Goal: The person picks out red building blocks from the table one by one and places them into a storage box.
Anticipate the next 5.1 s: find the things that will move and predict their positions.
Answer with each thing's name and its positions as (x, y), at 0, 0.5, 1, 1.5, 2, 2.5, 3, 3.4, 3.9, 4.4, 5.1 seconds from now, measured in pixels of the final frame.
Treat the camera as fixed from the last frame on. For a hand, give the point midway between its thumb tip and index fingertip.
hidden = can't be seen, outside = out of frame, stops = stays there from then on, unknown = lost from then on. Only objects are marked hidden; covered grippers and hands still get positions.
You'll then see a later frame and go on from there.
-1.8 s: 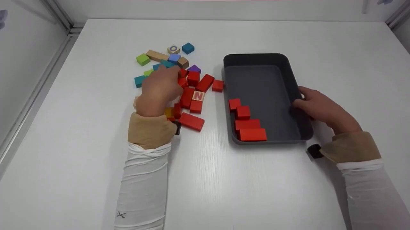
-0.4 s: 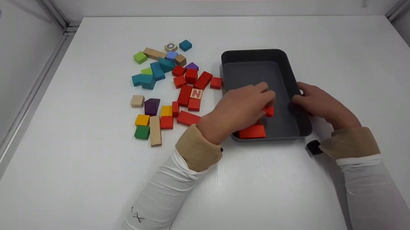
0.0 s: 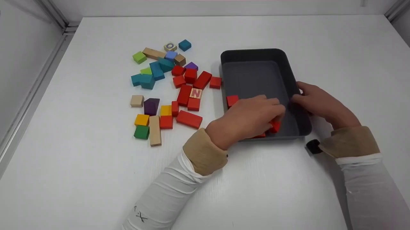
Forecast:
left hand: (276, 126) (278, 131) (277, 132) (277, 127) (275, 131) (272, 133) (272, 134) (269, 127) (239, 103) (213, 92) (194, 90)

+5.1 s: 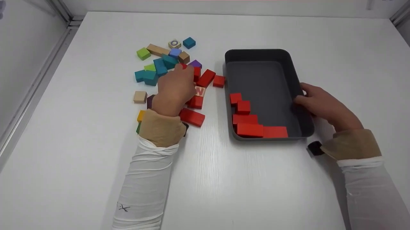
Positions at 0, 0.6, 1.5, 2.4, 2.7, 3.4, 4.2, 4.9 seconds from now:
red rectangular block: hidden hidden hidden (232, 88) (252, 99) (276, 112) (279, 121) (279, 123)
left hand: (197, 88) (197, 92) (202, 86) (233, 93) (255, 103) (280, 115) (282, 123) (282, 125)

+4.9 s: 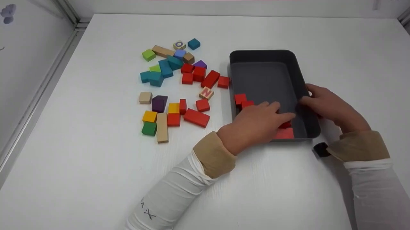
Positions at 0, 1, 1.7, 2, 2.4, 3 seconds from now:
left hand: (288, 126) (279, 130) (279, 126) (266, 114) (234, 97) (205, 72)

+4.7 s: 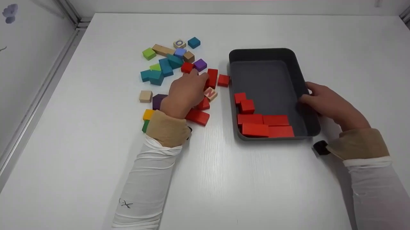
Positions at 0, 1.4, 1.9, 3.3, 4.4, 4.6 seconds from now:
red cube block: hidden (226, 84) (236, 84) (262, 106) (258, 111) (257, 110)
wooden letter N block: (210, 94) (223, 99) hidden (220, 97) stops
left hand: (209, 91) (231, 92) (239, 91) (265, 111) (261, 114) (260, 112)

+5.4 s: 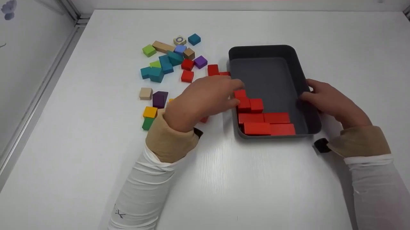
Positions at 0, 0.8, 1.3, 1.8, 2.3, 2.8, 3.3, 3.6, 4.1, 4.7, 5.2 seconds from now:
small red square block: (205, 103) (205, 103) (209, 101) (210, 103) (223, 94) (236, 84) (253, 89) (254, 90) (256, 92) stops
left hand: (242, 100) (210, 101) (215, 105) (216, 105) (221, 97) (243, 88) (257, 93) (260, 93) (261, 93) (259, 96) (257, 100)

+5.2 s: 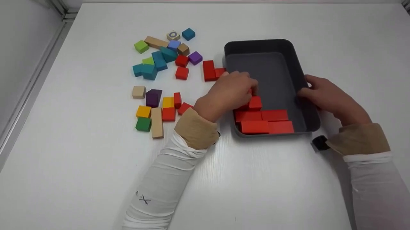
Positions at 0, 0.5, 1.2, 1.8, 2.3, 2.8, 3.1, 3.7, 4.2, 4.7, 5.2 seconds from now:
red rectangular block: (185, 109) (185, 109) (185, 109) (185, 109) (195, 120) (195, 119) (199, 118) (212, 117) (252, 107) (296, 96) (286, 102)
left hand: (255, 97) (255, 96) (219, 107) (201, 122) (195, 119) (197, 122) (201, 122) (213, 120) (248, 110) (289, 97) (281, 102)

